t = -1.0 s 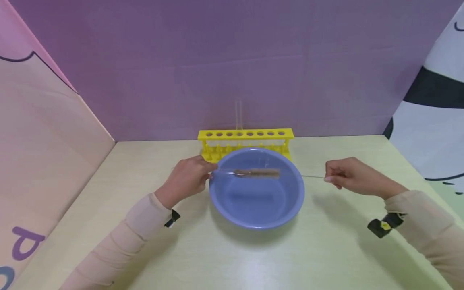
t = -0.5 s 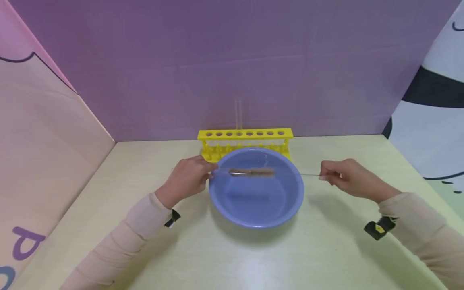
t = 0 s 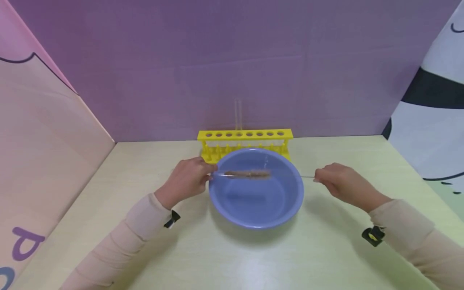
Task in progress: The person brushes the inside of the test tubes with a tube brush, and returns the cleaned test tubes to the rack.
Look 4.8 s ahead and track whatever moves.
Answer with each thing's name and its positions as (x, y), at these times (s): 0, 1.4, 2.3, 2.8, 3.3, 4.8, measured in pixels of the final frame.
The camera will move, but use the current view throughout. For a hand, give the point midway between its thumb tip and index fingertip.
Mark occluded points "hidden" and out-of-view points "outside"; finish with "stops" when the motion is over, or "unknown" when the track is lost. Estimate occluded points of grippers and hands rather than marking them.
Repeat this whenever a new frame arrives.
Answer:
wire-handled tube brush with brown bristles: (268, 175) (260, 173) (255, 175) (254, 175) (251, 176) (244, 178)
right hand: (318, 183) (312, 174) (307, 175) (304, 179) (302, 183) (295, 185)

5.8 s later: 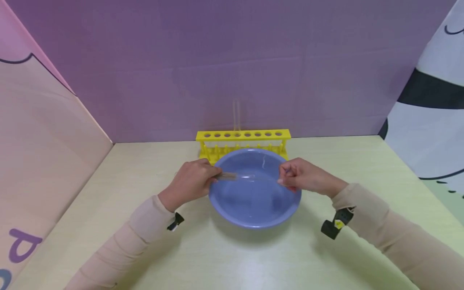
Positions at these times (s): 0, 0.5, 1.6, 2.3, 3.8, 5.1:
wire-handled tube brush with brown bristles: (235, 177) (231, 177) (223, 178) (220, 179) (225, 178) (232, 179)
left hand: (219, 176) (219, 177) (222, 179) (223, 179) (227, 180) (227, 181)
right hand: (284, 183) (277, 185) (275, 179) (273, 180) (271, 181) (282, 181)

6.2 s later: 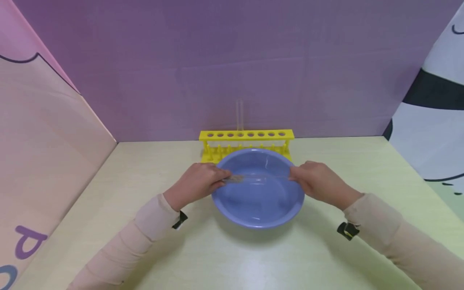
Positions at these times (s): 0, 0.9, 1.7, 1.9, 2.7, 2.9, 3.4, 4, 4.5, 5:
clear glass test tube: (239, 180) (235, 180) (233, 179) (232, 179) (230, 177) (230, 177) (227, 175) stops
wire-handled tube brush with brown bristles: (243, 179) (257, 179) (264, 178) (266, 178) (275, 178) (277, 178) (281, 178) (284, 176) (285, 172) (287, 172)
left hand: (228, 181) (226, 181) (224, 181) (223, 181) (219, 181) (218, 180) (216, 177) stops
right hand: (293, 181) (307, 181) (318, 182) (318, 182) (332, 184) (335, 184) (340, 185) (336, 181) (333, 172) (341, 174)

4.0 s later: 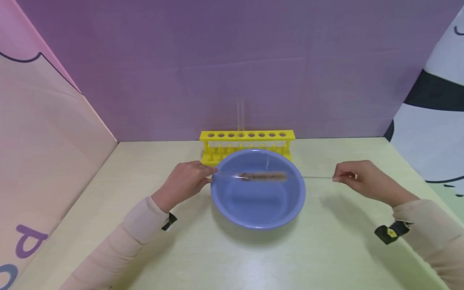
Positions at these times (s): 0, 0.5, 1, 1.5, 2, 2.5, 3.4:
clear glass test tube: (227, 176) (226, 175) (226, 175) (224, 175) (217, 171) (216, 166) (209, 127)
left hand: (216, 178) (214, 178) (215, 178) (212, 178) (208, 175) (209, 170) (211, 142)
right hand: (337, 182) (334, 173) (342, 175) (348, 173) (344, 174) (333, 170) (324, 169)

